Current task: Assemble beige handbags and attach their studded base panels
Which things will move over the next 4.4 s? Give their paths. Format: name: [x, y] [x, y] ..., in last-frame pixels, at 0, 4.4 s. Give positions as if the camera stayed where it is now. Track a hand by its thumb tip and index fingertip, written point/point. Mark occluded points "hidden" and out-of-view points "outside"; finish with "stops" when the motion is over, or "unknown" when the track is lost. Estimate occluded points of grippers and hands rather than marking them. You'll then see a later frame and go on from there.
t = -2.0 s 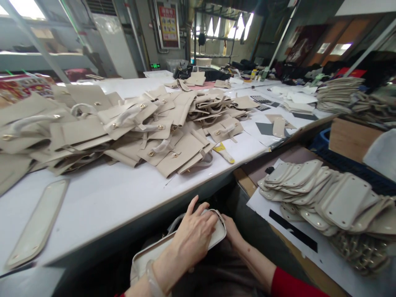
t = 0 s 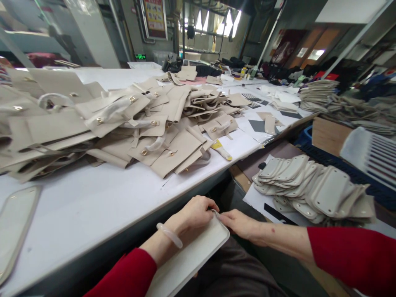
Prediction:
right hand: [215, 214]/[222, 230] [184, 242]/[173, 236]

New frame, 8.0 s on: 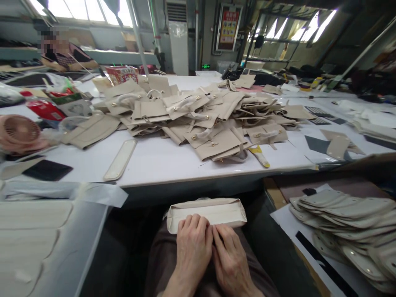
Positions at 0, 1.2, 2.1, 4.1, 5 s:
yellow scraper tool: [259, 156] [259, 156] [259, 156] hidden [251, 241]
left hand: [206, 226]/[208, 232] [210, 253]/[208, 241] [160, 216]/[166, 215] [243, 216]/[253, 221] [245, 216]/[255, 216]
right hand: [217, 247]/[213, 229] [189, 248]/[181, 232] [224, 217]/[216, 204] unknown

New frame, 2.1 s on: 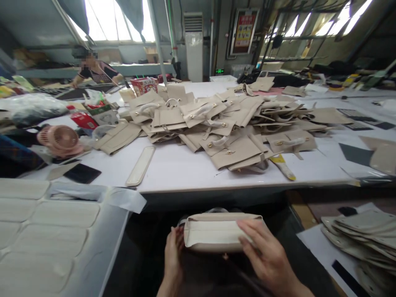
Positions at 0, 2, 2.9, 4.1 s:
yellow scraper tool: [283, 167] hidden [277, 268] [257, 255]
left hand: [175, 227]/[180, 226] [266, 238]/[278, 245] [268, 239]/[280, 238] [267, 242]/[282, 231]

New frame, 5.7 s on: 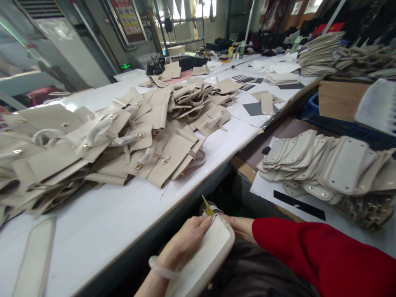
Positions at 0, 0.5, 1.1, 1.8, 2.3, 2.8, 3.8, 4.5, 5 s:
beige handbag with cream base: [201, 257] [198, 264] [200, 257] [199, 258] [200, 259] [200, 260] [190, 266] [194, 260] [196, 256]
yellow scraper tool: hidden [218, 205] [226, 203] [225, 206] [226, 207] [227, 209] [232, 215] [180, 241] [156, 266]
left hand: [213, 218]/[217, 230] [215, 219]/[214, 234] [215, 220]/[198, 198] [213, 218]/[214, 206] [214, 218]/[215, 207] [214, 218]/[215, 210] [164, 233]/[169, 228] unknown

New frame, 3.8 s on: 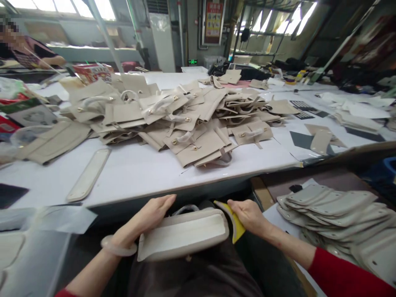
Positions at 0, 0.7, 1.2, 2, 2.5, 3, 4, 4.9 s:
beige handbag with cream base: [184, 235] [187, 234] [189, 233] [181, 240] hidden hidden [182, 235] [176, 232]
yellow scraper tool: [235, 219] [184, 213] [161, 217] [173, 235] [174, 235] [183, 220] [148, 216] [144, 218]
right hand: [227, 204]/[234, 217] [169, 204]/[181, 211] [147, 208]/[163, 210] [153, 230]/[169, 229] [155, 231]/[170, 229] [165, 216]/[181, 217] [127, 223]/[147, 213] [120, 237]/[140, 220]

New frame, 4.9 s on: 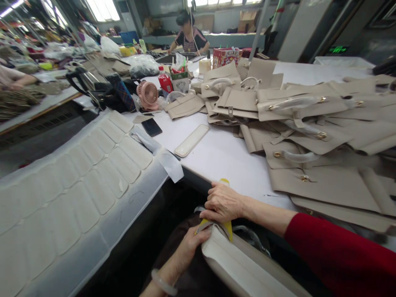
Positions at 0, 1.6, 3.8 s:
beige handbag with cream base: [247, 268] [260, 286] hidden
yellow scraper tool: [220, 216] [244, 246] [200, 287]
left hand: [211, 230]/[214, 236] [213, 220]/[221, 221] unknown
right hand: [200, 216]/[213, 212] [224, 223]/[236, 237] [204, 260]/[191, 255]

